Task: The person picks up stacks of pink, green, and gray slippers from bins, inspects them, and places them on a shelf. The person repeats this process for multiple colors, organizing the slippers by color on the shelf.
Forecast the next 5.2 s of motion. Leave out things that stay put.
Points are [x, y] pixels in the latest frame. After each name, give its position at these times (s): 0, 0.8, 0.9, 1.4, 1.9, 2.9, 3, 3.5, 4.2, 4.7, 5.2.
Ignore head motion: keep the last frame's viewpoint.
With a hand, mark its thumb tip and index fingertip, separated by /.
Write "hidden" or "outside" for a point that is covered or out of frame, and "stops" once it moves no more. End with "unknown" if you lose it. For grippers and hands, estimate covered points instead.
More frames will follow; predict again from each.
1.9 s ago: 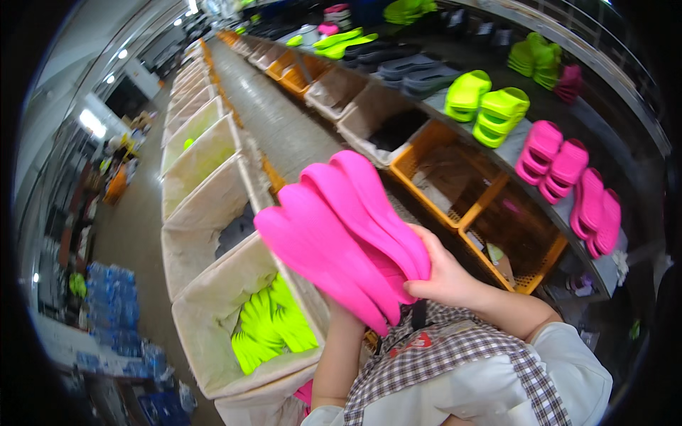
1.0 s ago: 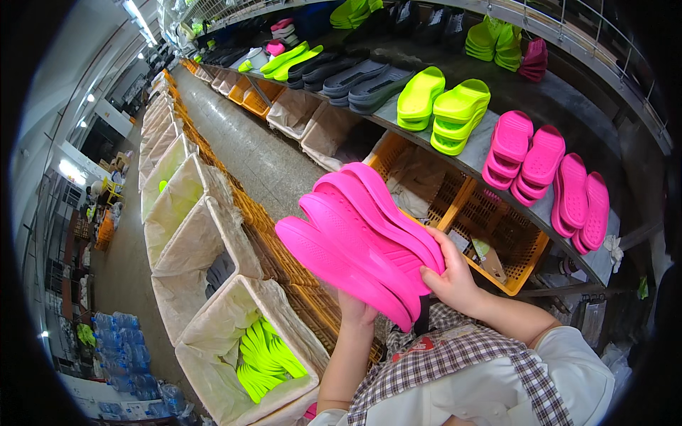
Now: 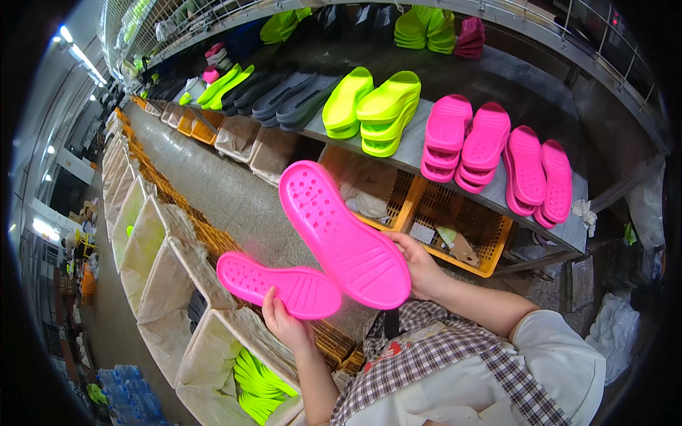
stack of pink slipper soles: [345, 234] [279, 293] [262, 308] [229, 331] [176, 249] [152, 160] [152, 159] [158, 134] [150, 141] [151, 150] [155, 131]
pink slipper sole: [211, 76] [211, 76] [211, 76] [211, 76] [211, 76] [222, 76] [221, 76] [193, 80] [173, 105] [185, 88] [186, 88]
pink slipper sole: [345, 236] [279, 299] [261, 313] [230, 336] [175, 252] [150, 163] [151, 161] [156, 137] [149, 143] [149, 152] [155, 132]
left hand: [277, 298]/[261, 283] [294, 319]/[283, 291] [280, 334]/[265, 307] [243, 351]/[232, 332] [181, 257]/[180, 252] [150, 164]/[153, 166] [151, 162]/[153, 164] [153, 139]/[159, 139] [145, 146]/[152, 144] [148, 156]/[152, 155] [152, 135]/[158, 134]
right hand: [383, 259]/[378, 236] [357, 285]/[347, 268] [370, 308]/[368, 306] [318, 310]/[318, 305] [218, 165]/[218, 167] [228, 74]/[239, 74] [228, 73]/[237, 73] [199, 81]/[201, 85] [177, 106]/[180, 109] [182, 98]/[186, 98] [165, 121]/[166, 123]

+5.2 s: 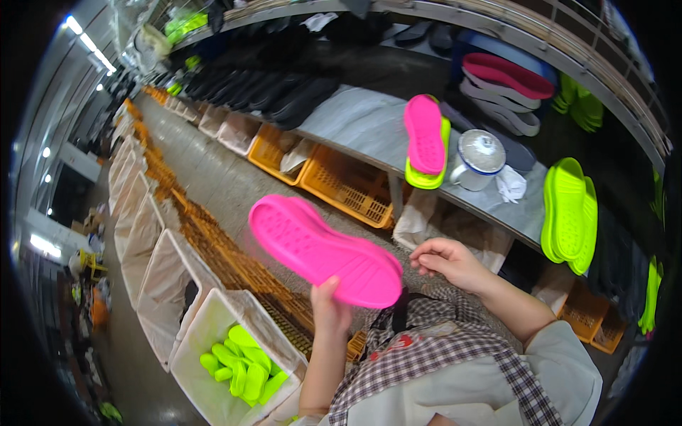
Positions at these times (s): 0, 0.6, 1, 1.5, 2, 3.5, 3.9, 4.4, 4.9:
stack of pink slipper soles: [325, 251] [321, 248] [285, 266] [262, 290] [263, 289] [285, 264] [261, 277] [259, 292] [300, 264]
pink slipper sole: [324, 256] [312, 268] [265, 297] [240, 328] [240, 325] [283, 268] [248, 311] [243, 335] [299, 292]
thin red pen: hidden hidden hidden hidden hidden [443, 299] [430, 312] hidden hidden
left hand: [334, 279]/[332, 259] [329, 284]/[339, 252] [283, 298]/[299, 255] [270, 291]/[292, 256] [270, 290]/[292, 254] [307, 290]/[284, 266] [267, 313]/[267, 265] [264, 311]/[276, 260] [316, 311]/[309, 265]
right hand: [418, 259]/[409, 259] [389, 320]/[389, 288] [403, 325]/[403, 324] [415, 309]/[413, 306] [410, 306]/[409, 304] [395, 293]/[403, 289] [438, 315]/[441, 313] [411, 319]/[404, 313] [365, 325]/[366, 281]

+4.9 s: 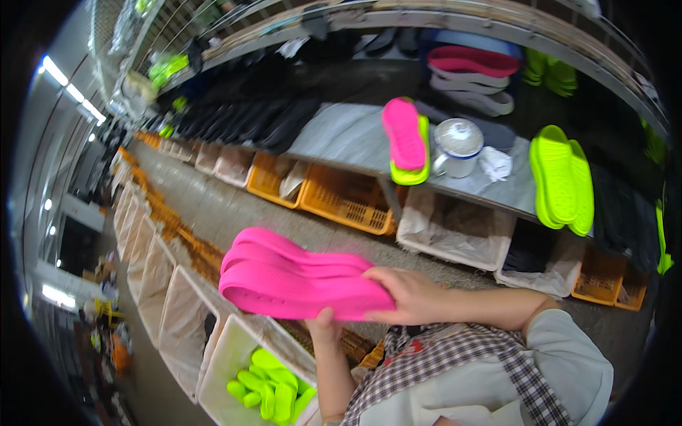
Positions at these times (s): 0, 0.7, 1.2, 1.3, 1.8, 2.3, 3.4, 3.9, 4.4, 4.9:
stack of pink slipper soles: [304, 272] [307, 286] [412, 251] [441, 253] [613, 281] hidden hidden hidden hidden hidden
pink slipper sole: [305, 295] [399, 128] [412, 126] stops
left hand: [324, 313]/[314, 274] [324, 297]/[332, 270] [422, 234]/[423, 208] [444, 234]/[445, 207] [604, 273]/[604, 260] unknown
right hand: [373, 320]/[367, 278] [394, 147]/[394, 149] [427, 223]/[400, 220] [460, 252]/[432, 231] [621, 313]/[622, 286] unknown

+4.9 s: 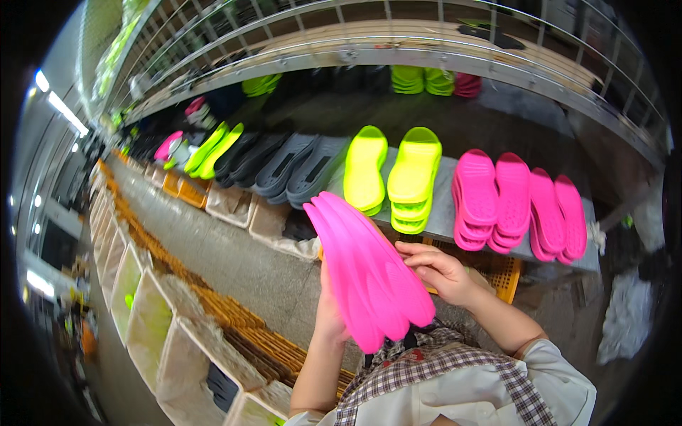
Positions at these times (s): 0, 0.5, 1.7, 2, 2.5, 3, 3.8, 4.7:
stack of pink slipper soles: [368, 275] [413, 325] outside outside outside [428, 417] [439, 420] outside
two stacked pink slipper soles: [513, 197] [513, 197] [513, 197] [513, 197] [513, 197] [488, 185] [523, 303] [444, 422]
left hand: [347, 273]/[340, 249] [409, 334]/[362, 330] outside outside outside/[426, 417] [418, 425]/[422, 401] [448, 425]/outside outside
right hand: [418, 273]/[404, 264] [464, 320]/[443, 298] [452, 421]/outside outside [524, 187]/[522, 163] [508, 162]/[504, 163] [545, 282]/[515, 258] [463, 423]/[428, 408]

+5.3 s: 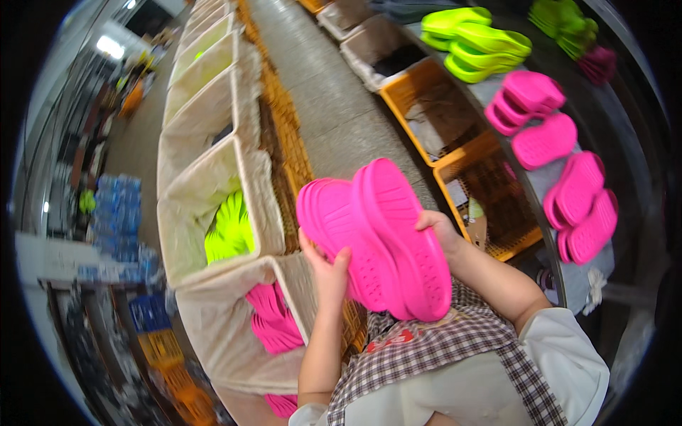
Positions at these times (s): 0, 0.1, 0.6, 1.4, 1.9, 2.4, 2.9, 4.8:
stack of pink slipper soles: [346, 240] [336, 244] [310, 265] [351, 284] [369, 243] [391, 298] [270, 356] hidden
two stacked pink slipper soles: [400, 240] [399, 238] [370, 246] [322, 290] [328, 256] [385, 325] [301, 368] hidden
left hand: [346, 250]/[302, 229] [344, 251]/[299, 233] [322, 267]/[282, 261] [344, 254]/[325, 238] [326, 228]/[302, 189] [364, 345]/[354, 318] [294, 384]/[290, 382] unknown
right hand: [417, 226]/[381, 214] [415, 223]/[378, 215] [378, 228]/[342, 229] [327, 240]/[322, 234] [345, 208]/[331, 228] [343, 296]/[357, 317] [289, 292]/[288, 290] [269, 300]/[268, 302]

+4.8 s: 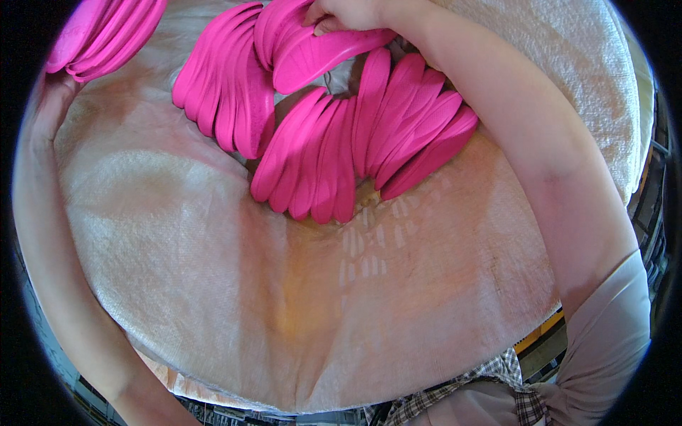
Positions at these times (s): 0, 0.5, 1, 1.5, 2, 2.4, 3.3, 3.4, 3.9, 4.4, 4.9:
stack of pink slipper soles: hidden [106, 36] outside outside outside outside outside outside outside hidden hidden
two stacked pink slipper soles: hidden [81, 37] outside [296, 6] outside outside [248, 2] [248, 2] hidden hidden hidden
right hand: [324, 34]/[312, 28] [322, 39]/[306, 26] [241, 48]/[244, 14] [262, 81]/[262, 36] [295, 24]/[308, 8] [306, 15]/[320, 1] [487, 318]/[484, 304] [488, 314]/[484, 301] [488, 349]/[499, 332] unknown

